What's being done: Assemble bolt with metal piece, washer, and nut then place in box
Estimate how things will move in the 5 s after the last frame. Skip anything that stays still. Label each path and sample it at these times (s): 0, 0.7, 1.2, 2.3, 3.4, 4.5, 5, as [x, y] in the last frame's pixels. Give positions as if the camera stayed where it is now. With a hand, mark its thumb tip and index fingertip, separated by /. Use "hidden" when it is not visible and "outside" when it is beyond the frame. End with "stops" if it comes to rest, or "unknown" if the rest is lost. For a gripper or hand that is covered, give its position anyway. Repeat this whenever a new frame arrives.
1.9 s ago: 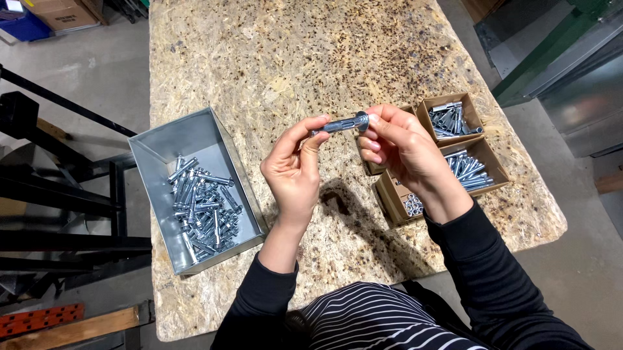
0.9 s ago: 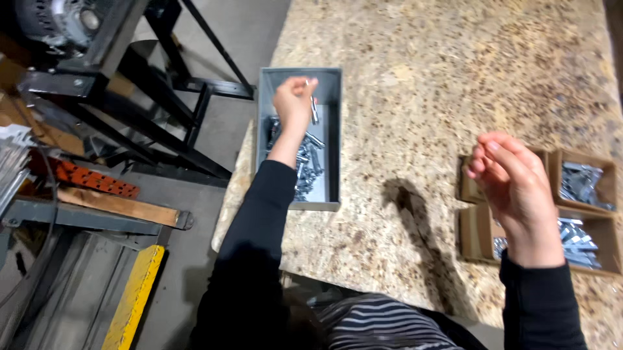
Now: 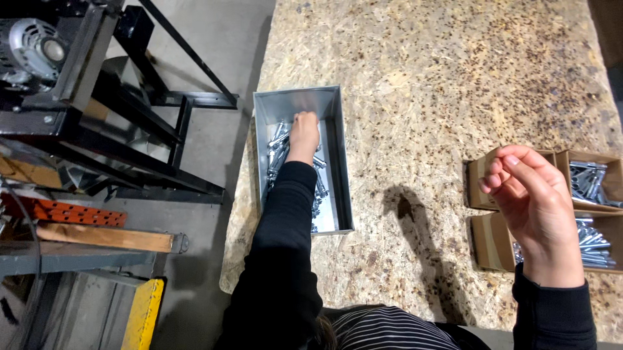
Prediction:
threaded steel bolt: hidden hidden hidden hidden outside [563, 175] [564, 173]
left hand: [310, 128]/[314, 132] [371, 106]/[369, 98] [557, 177]/[569, 163] [590, 205]/[605, 186] outside [527, 181]/[523, 173] [529, 178]/[522, 170]
right hand: [505, 159]/[500, 155] [533, 176]/[526, 171] outside [576, 245]/[566, 235] [622, 225]/[619, 210] [570, 180]/[560, 170] [592, 164]/[596, 159]

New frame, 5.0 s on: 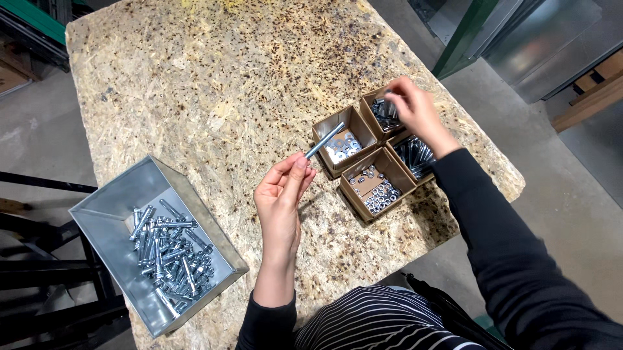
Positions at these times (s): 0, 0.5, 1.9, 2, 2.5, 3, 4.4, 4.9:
threaded steel bolt: [324, 141] [335, 145] [319, 138] [313, 138] [279, 150] [277, 147] [311, 155] [347, 164]
slotted metal sleeve: [387, 105] [400, 129] [319, 138] [313, 138] [278, 152] [276, 148] [309, 157] [346, 165]
flat steel washer: hidden hidden hidden hidden hidden hidden [364, 134] [366, 149]
left hand: [300, 162]/[301, 154] [311, 164]/[310, 156] [298, 165]/[302, 155] [293, 166]/[298, 157] [261, 179]/[266, 170] [259, 175]/[263, 166] [289, 181]/[292, 171] [324, 186]/[327, 176]
right hand: [380, 102]/[381, 96] [381, 139]/[392, 123] [362, 168]/[363, 158] [357, 148]/[356, 143] [338, 147]/[337, 142] [342, 139]/[342, 138] [365, 140]/[363, 126] [365, 160]/[372, 140]

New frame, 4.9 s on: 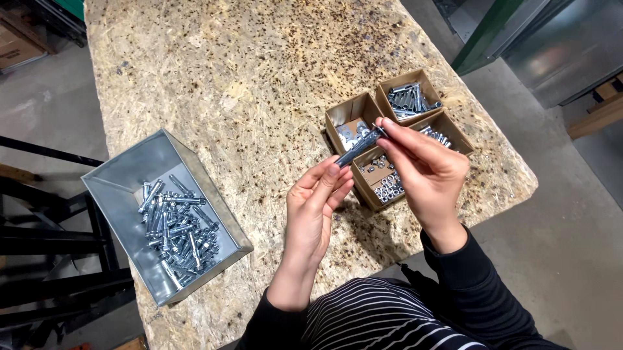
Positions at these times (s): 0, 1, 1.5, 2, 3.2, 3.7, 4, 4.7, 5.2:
threaded steel bolt: [358, 148] [335, 136] [330, 132] [326, 132] [328, 144] [332, 142] [326, 141] [331, 142] [330, 144]
slotted metal sleeve: [357, 149] [334, 137] [329, 133] [325, 133] [328, 144] [331, 143] [324, 142] [330, 143] [329, 145]
flat steel washer: [380, 131] [347, 118] [343, 113] [338, 113] [347, 131] [354, 129] [344, 128] [353, 129] [353, 132]
small hex nut: hidden hidden hidden [376, 167] [352, 127] [359, 126] [349, 125] [357, 128] [357, 130]
left hand: [333, 168]/[337, 159] [313, 159]/[322, 152] [310, 157]/[319, 148] [304, 158]/[312, 148] [311, 162]/[306, 149] [309, 162]/[306, 149] [303, 162]/[299, 150] [307, 160]/[303, 146] [309, 161]/[303, 148]
right hand: [378, 143]/[387, 121] [376, 178]/[375, 170] [372, 188]/[372, 184] [377, 181]/[380, 173] [352, 124]/[355, 124] [366, 127]/[358, 114] [375, 123]/[368, 118] [361, 126]/[353, 120] [358, 125]/[354, 131]

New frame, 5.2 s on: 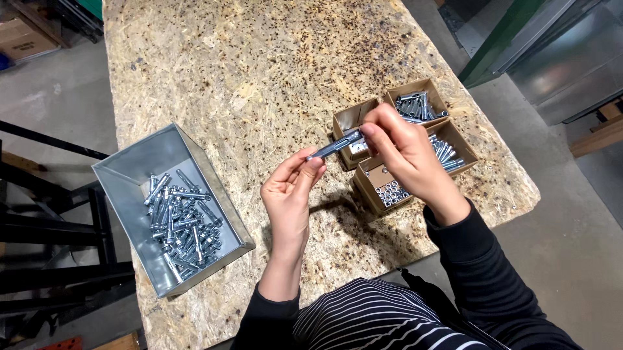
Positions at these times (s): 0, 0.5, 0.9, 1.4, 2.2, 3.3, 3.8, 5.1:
threaded steel bolt: [337, 145] [335, 148] [330, 146] [336, 150] [167, 191] hidden hidden hidden
slotted metal sleeve: [336, 146] [335, 148] [330, 146] [336, 150] [167, 191] hidden hidden hidden
left hand: [315, 161]/[310, 148] [315, 163]/[309, 150] [310, 161]/[306, 148] [323, 167]/[313, 155] [171, 203]/[160, 205] [231, 233]/[231, 236] [475, 347]/[493, 344] [475, 327]/[491, 332]
right hand: [366, 127]/[361, 133] [364, 126]/[370, 149] [361, 132]/[356, 127] [366, 124]/[363, 150] [356, 165]/[358, 177] [352, 194]/[352, 203] [512, 196]/[513, 216] unknown

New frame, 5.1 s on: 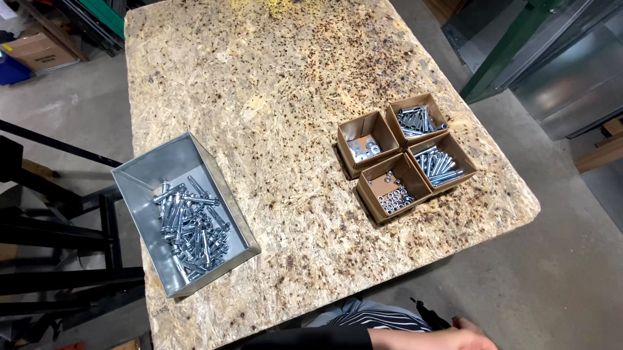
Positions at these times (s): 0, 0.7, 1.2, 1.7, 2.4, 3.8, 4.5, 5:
threaded steel bolt: hidden hidden hidden hidden [424, 154] [405, 130] [297, 151] [298, 153]
left hand: [480, 344]/outside [433, 286]/[440, 290] [405, 256]/[410, 257] [400, 252]/[404, 251] [393, 244]/[397, 243] [354, 199]/[359, 195] [296, 169]/[303, 162] [285, 172]/[293, 158]

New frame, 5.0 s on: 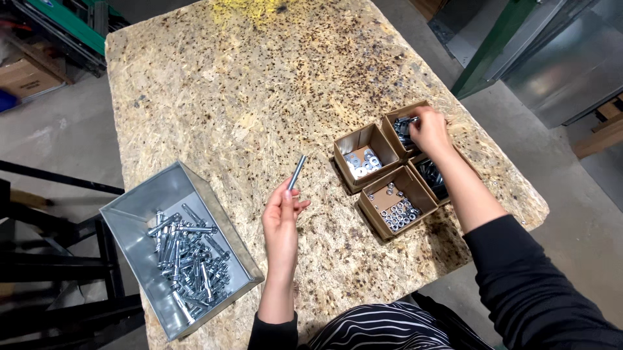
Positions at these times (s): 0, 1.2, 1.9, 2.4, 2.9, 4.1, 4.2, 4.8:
threaded steel bolt: [296, 174] [321, 178] [322, 174] [318, 168] [320, 157] [288, 173] [287, 173] [292, 165]
slotted metal sleeve: [410, 122] [420, 143] [363, 144] [345, 147] [324, 154] [287, 174] [286, 174] [291, 165]
left hand: [285, 195]/[292, 179] [297, 192]/[306, 189] [294, 189]/[302, 185] [294, 180]/[305, 176] [299, 170]/[300, 161] [268, 190]/[271, 183] [268, 189]/[270, 183] [272, 180]/[275, 174]
right hand: [412, 125]/[407, 116] [424, 134]/[414, 135] [363, 155]/[359, 129] [348, 155]/[340, 133] [320, 166]/[316, 141] [355, 163]/[356, 158] stops

